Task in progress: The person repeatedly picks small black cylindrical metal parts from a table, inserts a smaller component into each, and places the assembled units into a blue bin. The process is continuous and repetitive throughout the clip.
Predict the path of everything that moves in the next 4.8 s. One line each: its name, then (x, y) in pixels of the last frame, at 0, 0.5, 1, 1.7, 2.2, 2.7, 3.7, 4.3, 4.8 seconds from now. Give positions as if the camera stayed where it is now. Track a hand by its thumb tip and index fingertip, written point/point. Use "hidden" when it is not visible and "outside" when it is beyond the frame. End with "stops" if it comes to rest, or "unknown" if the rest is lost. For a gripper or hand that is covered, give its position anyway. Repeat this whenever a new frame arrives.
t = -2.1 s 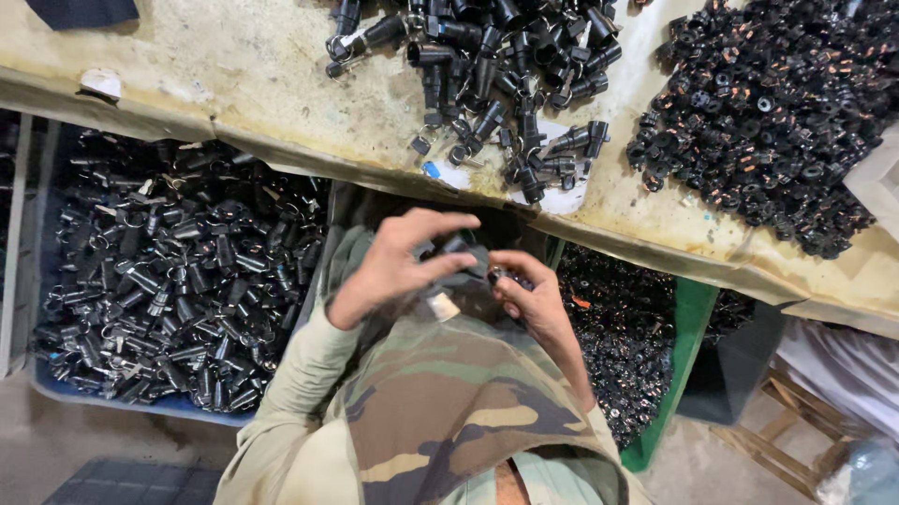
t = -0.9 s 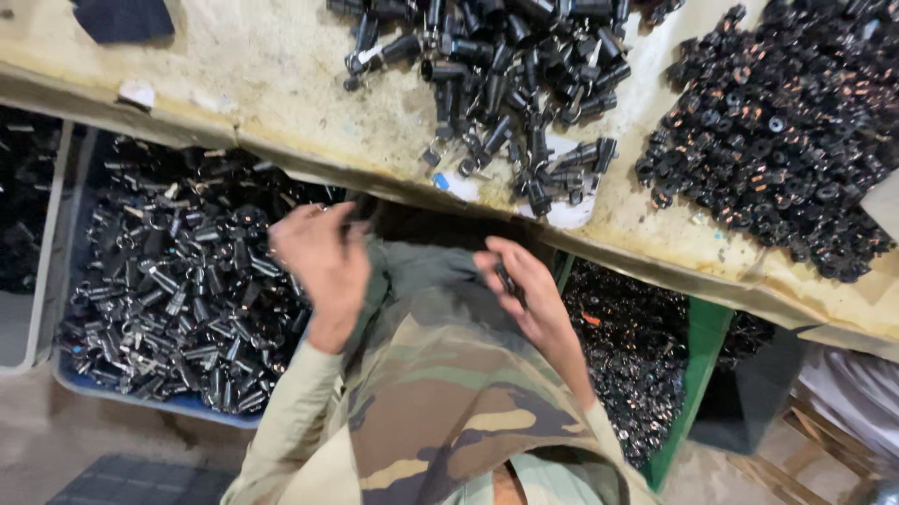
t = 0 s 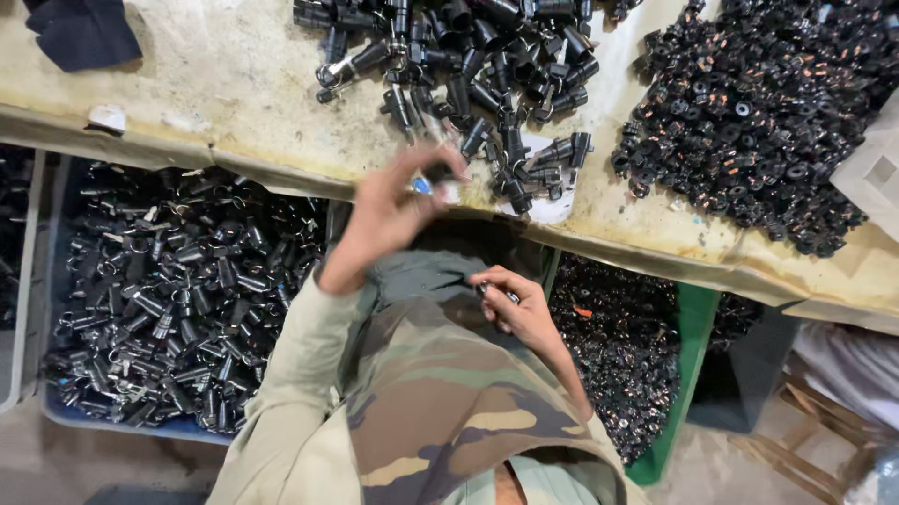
black lock cylinder with keys: (437, 171) (463, 265) (469, 271) hidden hidden hidden hidden hidden hidden
black lock cylinder with keys: (400, 108) (400, 108) (400, 108) (400, 108) (380, 133) (462, 267) hidden hidden hidden
black lock cylinder with keys: (475, 137) (475, 137) (475, 137) (475, 137) (475, 137) (475, 137) (475, 137) (471, 134) (470, 274)
handful of small black inserts: (503, 293) (518, 277) (513, 283) (510, 294) (506, 288) (505, 268) (493, 303) (508, 277) (517, 271)
left hand: (451, 189)/(455, 155) (461, 285)/(472, 228) (462, 290)/(484, 240) (301, 223)/(284, 210) (410, 132)/(391, 111) (464, 287)/(478, 233) (319, 237)/(304, 218) (487, 149)/(473, 118) (478, 296)/(488, 239)
right hand: (489, 290)/(481, 280) (488, 270)/(494, 267) (489, 273)/(490, 265) (489, 299)/(487, 291) (513, 279)/(496, 278) (483, 268)/(493, 256) (491, 297)/(479, 279) (514, 274)/(506, 259) (495, 265)/(506, 261)

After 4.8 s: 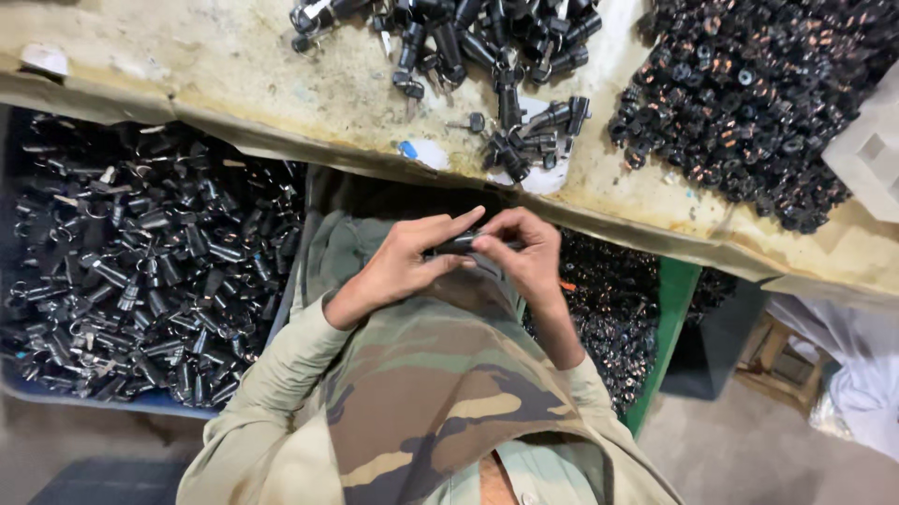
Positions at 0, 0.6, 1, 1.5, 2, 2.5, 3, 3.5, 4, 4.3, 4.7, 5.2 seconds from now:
black lock cylinder with keys: (577, 116) (560, 103) (482, 95) (466, 233) (460, 239) (469, 270) hidden hidden hidden hidden hidden hidden
handful of small black inserts: (506, 243) (617, 248) (512, 251) (501, 242) (480, 249) (471, 281) hidden hidden hidden hidden hidden hidden
handful of small black inserts: hidden hidden hidden hidden hidden hidden hidden hidden (581, 271) (568, 269) (595, 273) (516, 262)
left hand: (467, 267)/(479, 208) (567, 146)/(581, 136) (494, 116)/(502, 73) (463, 256)/(477, 214) (453, 255)/(476, 204) (448, 283)/(471, 248) (206, 251)/(174, 249) (359, 151)/(360, 139) (620, 40)/outside (569, 84)/(577, 25) unknown
right hand: (484, 236)/(495, 231) (661, 227)/(617, 226) (524, 247)/(504, 232) (509, 231)/(484, 223) (476, 249)/(475, 235) (484, 274)/(479, 265) (523, 259)/(561, 233) (522, 260)/(527, 249) (616, 250)/(602, 235) (593, 247)/(584, 233) (620, 257)/(612, 243) (511, 262)/(505, 249)

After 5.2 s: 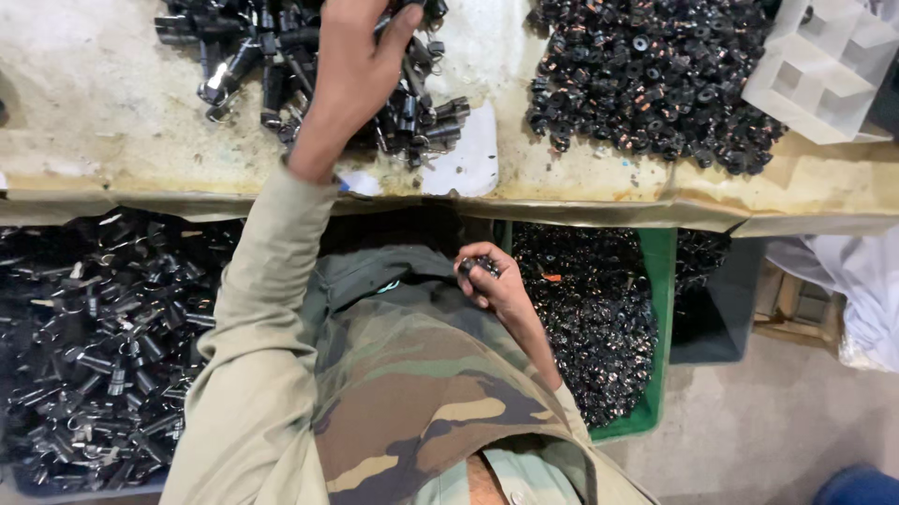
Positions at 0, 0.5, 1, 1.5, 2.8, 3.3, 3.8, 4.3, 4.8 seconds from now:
black lock cylinder with keys: hidden (423, 257) (415, 279) hidden hidden hidden hidden hidden hidden
black lock cylinder with keys: hidden (303, 172) (303, 172) (303, 172) (415, 280) hidden hidden hidden hidden
black lock cylinder with keys: hidden (321, 104) (321, 104) (321, 104) (321, 104) (321, 104) (319, 107) (382, 275) (396, 275)
handful of small black inserts: (479, 267) (468, 252) (457, 272) (442, 270) (464, 275) (449, 280) (457, 267) (461, 244) (447, 261)
right hand: (473, 268)/(467, 256) (443, 258)/(452, 247) (429, 272)/(429, 268) (443, 254)/(431, 249) (434, 282)/(433, 272) (449, 273)/(436, 260) (475, 263)/(444, 249) (448, 254)/(455, 238) (429, 270)/(425, 261)

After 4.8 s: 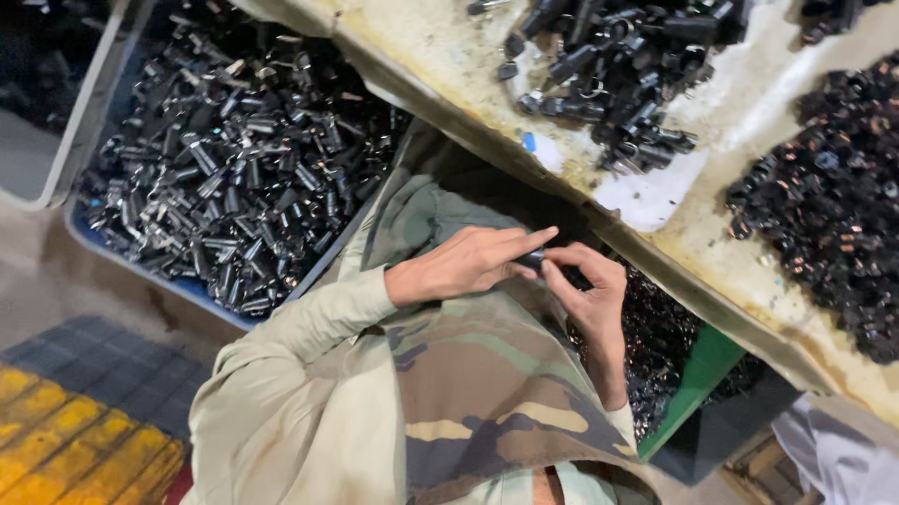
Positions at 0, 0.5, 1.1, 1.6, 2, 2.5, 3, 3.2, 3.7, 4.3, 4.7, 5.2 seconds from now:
black lock cylinder with keys: (572, 108) (572, 108) (567, 127) (531, 252) (523, 280) hidden hidden hidden hidden hidden hidden hidden
black lock cylinder with keys: (572, 63) (572, 63) (572, 63) (572, 63) (572, 63) (572, 63) (574, 67) (574, 94) (536, 251) (507, 228) hidden hidden
black lock cylinder with keys: (541, 17) (541, 17) (541, 17) (541, 17) (541, 17) (541, 17) (541, 17) (541, 17) (541, 17) (541, 17) (541, 17) (541, 119)
handful of small black inserts: (569, 271) (562, 284) (560, 277) (571, 269) (560, 295) (554, 274) (572, 296) (563, 289) (566, 269) (540, 250) (564, 261) (580, 281)
left hand: (519, 277)/(553, 229) (393, 167)/(387, 149) (574, 147)/(581, 114) (524, 272)/(570, 226) (520, 291)/(553, 249) (403, 165)/(395, 147) (570, 89)/(579, 44) (583, 129)/(580, 89) (531, 272)/(577, 227) (494, 232)/(504, 203) (464, 141)/(469, 113) (533, 136)/(550, 106)
right hand: (547, 268)/(548, 258) (548, 274)/(545, 252) (565, 278)/(562, 261) (544, 265)/(553, 255) (536, 284)/(538, 274) (555, 284)/(553, 260) (572, 305)/(579, 275) (561, 298)/(568, 279) (548, 267)/(555, 258) (546, 258)/(542, 240) (575, 266)/(565, 249) (595, 286)/(589, 259)

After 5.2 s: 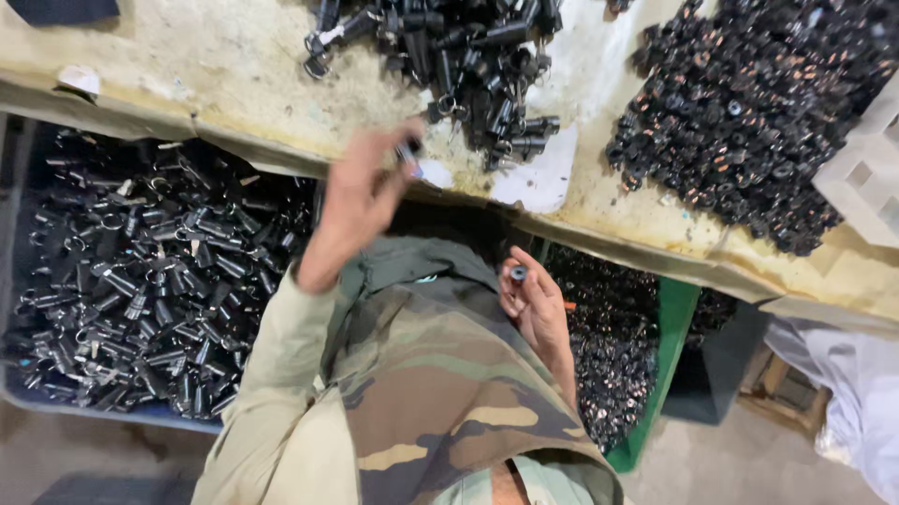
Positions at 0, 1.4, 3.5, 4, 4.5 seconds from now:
handful of small black inserts: hidden hidden (550, 298) (555, 290) (517, 277)
left hand: (410, 163)/(414, 133) (285, 198)/(236, 150) unknown
right hand: (530, 274)/(519, 250) (551, 278)/(551, 270) (573, 268)/(564, 261) (572, 253)/(556, 255) (535, 255)/(514, 248)

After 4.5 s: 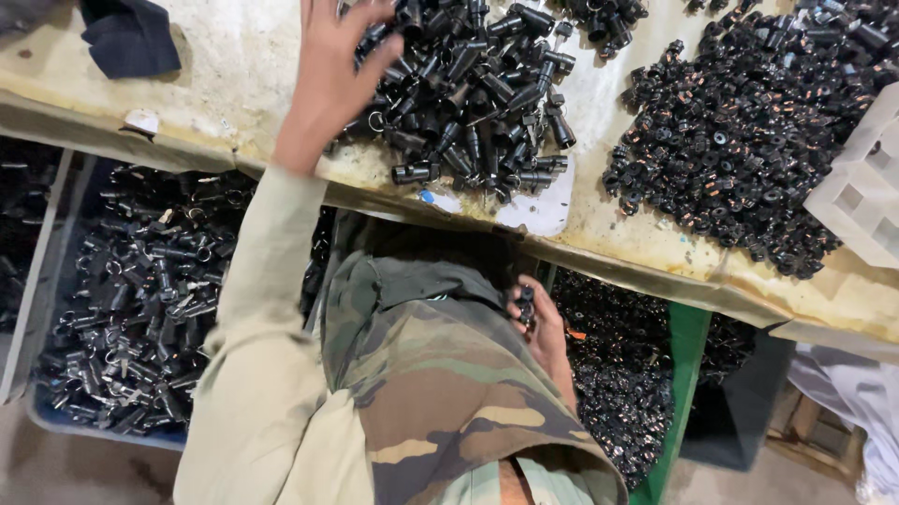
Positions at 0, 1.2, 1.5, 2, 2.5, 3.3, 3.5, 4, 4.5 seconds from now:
black lock cylinder with keys: (413, 173) (471, 276) (468, 285) hidden hidden hidden hidden hidden hidden
black lock cylinder with keys: hidden (353, 130) (353, 130) (353, 130) (361, 121) (474, 290) (468, 290) hidden hidden
handful of small black inserts: (525, 304) (521, 289) (512, 296) (511, 309) (509, 302) (515, 297) (509, 300) (477, 284) (484, 284)
left hand: (404, 71)/(393, 34) (466, 297)/(490, 247) (466, 312)/(485, 260) (306, 249)/(294, 233) (362, 139)/(359, 109) (469, 305)/(484, 252) (465, 308)/(480, 258) (371, 270)/(372, 266) (399, 193)/(365, 166)
right hand: (542, 282)/(521, 276) (489, 290)/(485, 280) (487, 298)/(489, 290) (522, 277)/(495, 270) (525, 277)/(501, 271) (491, 293)/(493, 283) (485, 301)/(487, 291) (476, 276)/(466, 267) (484, 293)/(481, 272)

